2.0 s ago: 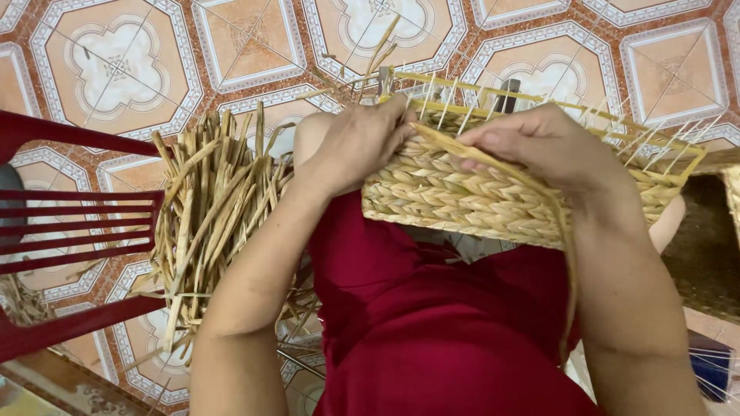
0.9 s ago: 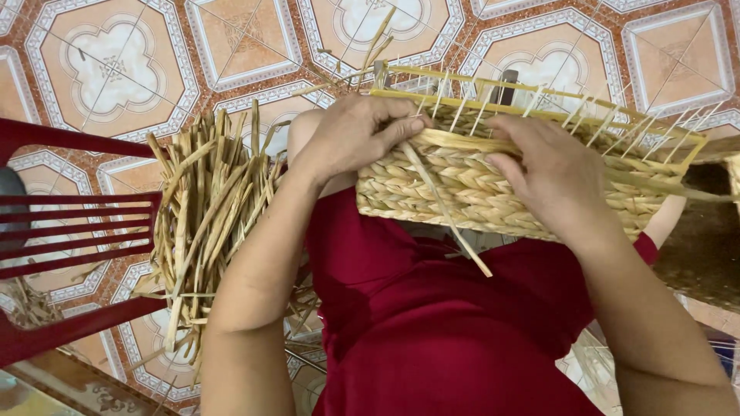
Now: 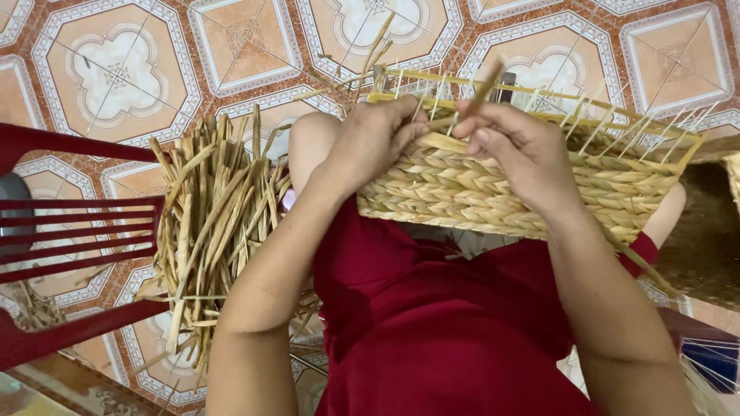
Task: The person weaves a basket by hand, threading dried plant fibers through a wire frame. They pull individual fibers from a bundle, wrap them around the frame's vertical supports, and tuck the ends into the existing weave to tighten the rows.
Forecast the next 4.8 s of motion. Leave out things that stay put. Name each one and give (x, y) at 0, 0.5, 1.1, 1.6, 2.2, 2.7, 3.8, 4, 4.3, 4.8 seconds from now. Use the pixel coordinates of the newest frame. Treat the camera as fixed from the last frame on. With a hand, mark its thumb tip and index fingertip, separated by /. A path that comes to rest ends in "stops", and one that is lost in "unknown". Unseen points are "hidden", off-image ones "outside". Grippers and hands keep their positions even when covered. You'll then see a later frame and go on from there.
woven basket with yellow wire frame: (520, 164) (523, 163) (528, 161) (527, 161) (527, 161) (527, 164) (528, 163) (526, 162) (523, 162) (502, 162)
long yellow-brown fiber strand: (561, 199) (566, 215) (519, 189) (514, 169) (563, 105) (598, 174) (586, 193) (579, 193) (568, 190) (566, 195)
short pale fiber strand: (476, 98) (446, 69) (467, 142) (467, 142) (470, 160) (497, 178) (496, 100) (495, 128) (495, 143) (511, 142)
left hand: (423, 127)/(419, 118) (419, 114)/(417, 110) (416, 106)/(423, 101) (438, 133)/(439, 115) (438, 123)/(435, 119) (461, 127)/(464, 124) (459, 126)/(451, 121) (459, 123)/(460, 123) (475, 127)/(469, 131) (278, 139)/(279, 128)
right hand: (476, 133)/(460, 113) (424, 146)/(427, 142) (493, 148)/(504, 142) (477, 164)/(483, 157) (480, 115)/(478, 105) (508, 152)/(523, 135) (475, 137)/(475, 133) (479, 150)/(482, 138) (507, 152)/(529, 150) (587, 161)/(593, 154)

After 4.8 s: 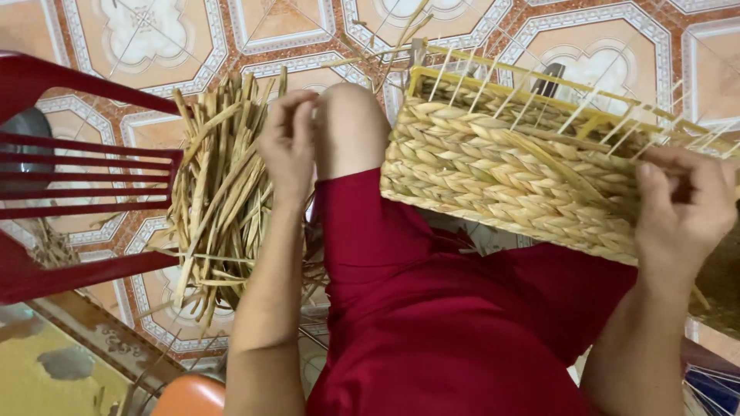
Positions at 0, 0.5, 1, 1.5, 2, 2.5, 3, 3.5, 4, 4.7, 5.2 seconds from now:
woven basket with yellow wire frame: (543, 159) (540, 164) (565, 164) stops
long yellow-brown fiber strand: (578, 179) (578, 179) (578, 179) (578, 179) (578, 179) (614, 214) (605, 217) (609, 225) (645, 119) (659, 139) (619, 204)
pale tapered fiber strand: hidden hidden (444, 197) (658, 185) (624, 217) (635, 166) (632, 171) (650, 175) (609, 164) (564, 206) (554, 200)
left hand: (309, 109)/(311, 97) (229, 157)/(227, 158) (427, 194)/(432, 186) (483, 202)/(491, 177) (495, 190)/(505, 177) (502, 127)/(505, 110) (489, 143)/(488, 135) (501, 124)/(499, 112) (521, 131)/(512, 123) (525, 129)/(532, 124) (522, 112)/(524, 98)
right hand: (637, 169)/(646, 162) (643, 183)/(647, 179) (482, 202)/(483, 166) (695, 181)/(688, 172) (611, 199)/(629, 184) (548, 145)/(556, 138) (518, 145)/(523, 127) (514, 154)/(533, 142) (547, 153)/(554, 144) (576, 154)/(596, 138) (551, 188)/(594, 167)

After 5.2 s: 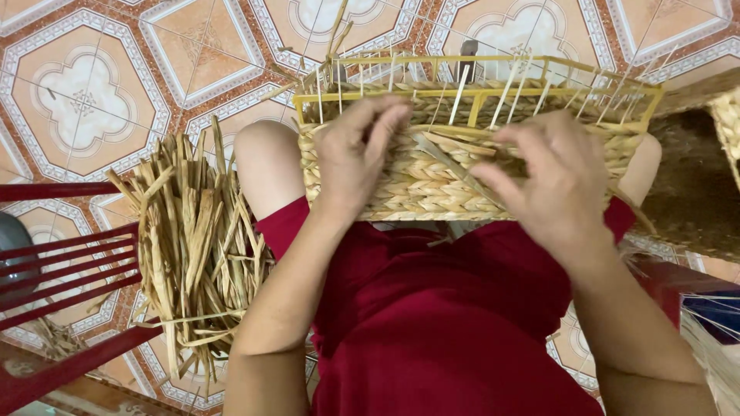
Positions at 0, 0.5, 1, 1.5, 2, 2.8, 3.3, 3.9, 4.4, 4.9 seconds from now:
long yellow-brown fiber strand: (549, 164) (595, 175) (568, 180) (560, 175) (553, 176) (578, 64) (550, 45) (535, 114) (554, 115) (626, 150)
pale tapered fiber strand: (474, 181) (584, 152) (574, 110) (567, 93) (564, 116) (489, 192) (488, 203) (490, 204) (499, 202) (501, 213)
left hand: (410, 110)/(409, 96) (458, 140)/(455, 126) (439, 116)/(439, 113) (458, 127)/(453, 122) (431, 126)/(438, 98) (463, 150)/(449, 135) (460, 127)/(459, 118) (463, 119)/(461, 114) (411, 129)/(418, 114) (450, 162)/(486, 135)
right hand: (471, 170)/(503, 139) (475, 137)/(481, 129) (455, 125)/(458, 112) (480, 137)/(502, 118) (488, 160)/(503, 155) (473, 141)/(468, 126) (488, 119)/(498, 107) (538, 127)/(549, 111) (573, 136)/(570, 130) (647, 161)/(622, 153)

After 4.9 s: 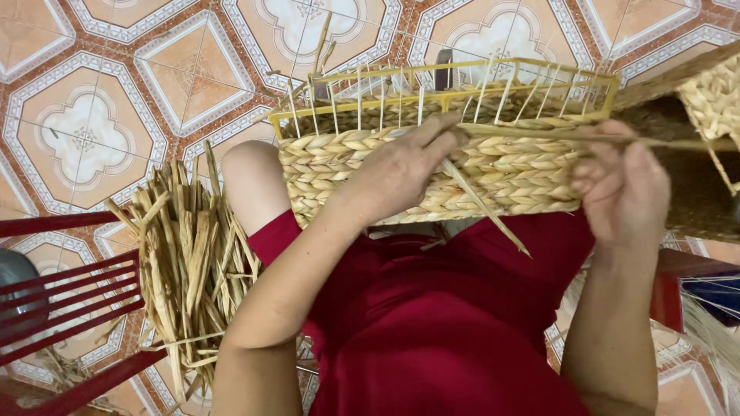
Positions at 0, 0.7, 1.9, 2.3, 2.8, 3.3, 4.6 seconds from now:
long yellow-brown fiber strand: (590, 136) (580, 146) (559, 169) (620, 114) (626, 65) (543, 132) (523, 150)
pale tapered fiber strand: (486, 208) (519, 152) (520, 122) (510, 128) (495, 151) (516, 146) (524, 116)
left hand: (431, 161)/(462, 133) (447, 129)/(446, 121) (460, 111)/(458, 105) (479, 123)/(470, 127) (470, 115)/(467, 107) (491, 117)/(490, 118) (481, 109)/(489, 97)
right hand: (622, 146)/(597, 141) (477, 122)/(472, 117) (497, 158)/(516, 144) (505, 135)/(512, 132) (517, 128)/(513, 127) (535, 141)/(550, 129) (517, 133)/(524, 124)

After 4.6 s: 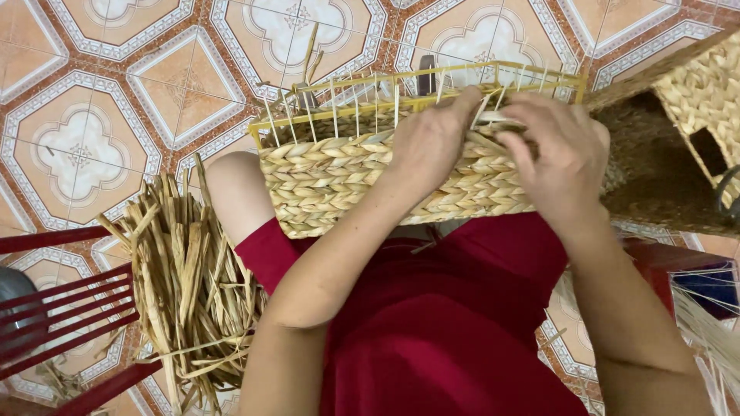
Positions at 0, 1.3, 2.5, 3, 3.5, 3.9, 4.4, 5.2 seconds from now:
woven basket with yellow wire frame: (416, 147) (450, 145) (406, 157) (412, 153) (406, 151) stops
long yellow-brown fiber strand: (503, 150) (512, 162) (512, 162) (528, 179) (511, 207) (498, 206) (502, 130) (515, 132)
broad golden fiber strand: hidden hidden (609, 225) (577, 183) (551, 148) (560, 145) (586, 136) (545, 189)
left hand: (461, 111)/(467, 100) (182, 260)/(172, 264) (492, 237)/(499, 219) (461, 136)/(460, 124) (446, 157)/(443, 150) (448, 138)/(443, 131) (470, 138)/(466, 133) (476, 129)/(481, 117)
right hand: (495, 134)/(500, 125) (617, 142)/(608, 134) (686, 210)/(665, 207) unknown

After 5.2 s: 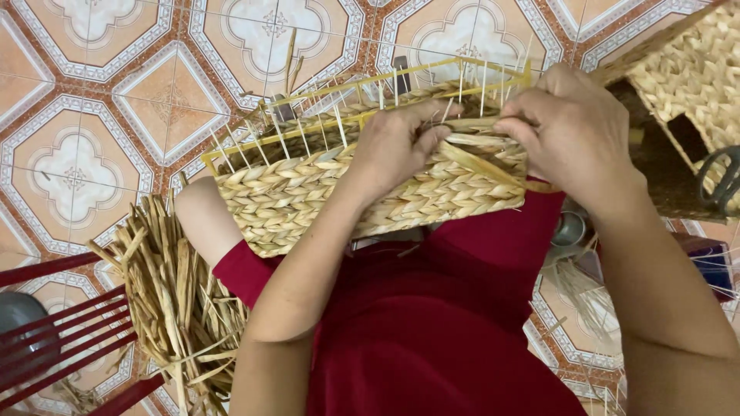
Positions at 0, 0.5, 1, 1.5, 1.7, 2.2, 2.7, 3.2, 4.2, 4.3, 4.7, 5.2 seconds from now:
long yellow-brown fiber strand: (491, 125) (534, 122) hidden hidden hidden hidden hidden hidden hidden hidden hidden hidden
broad golden fiber strand: (520, 183) (494, 164) (550, 77) (576, 113) (569, 121) (526, 122) hidden hidden (527, 141) (534, 127) (567, 123) (541, 111)
left hand: (446, 126)/(451, 114) (429, 133)/(433, 111) (454, 122)/(439, 118) (458, 116)/(453, 111) (463, 118)/(460, 119) (462, 118)/(463, 103) (486, 136)/(487, 126) (476, 114)/(476, 109) (497, 134)/(504, 105) (507, 131)/(504, 114) (489, 122)/(483, 116) (499, 113)/(502, 108)
right hand: (495, 131)/(510, 115) (471, 178)/(486, 146) (488, 131)/(489, 122) (476, 133)/(474, 134) (476, 143)/(487, 128) (509, 137)/(527, 128) (521, 139)/(507, 126) (485, 127)/(490, 119) (510, 146)/(521, 136) (522, 133)/(531, 128) (519, 109)/(514, 93) (541, 119)/(548, 98)

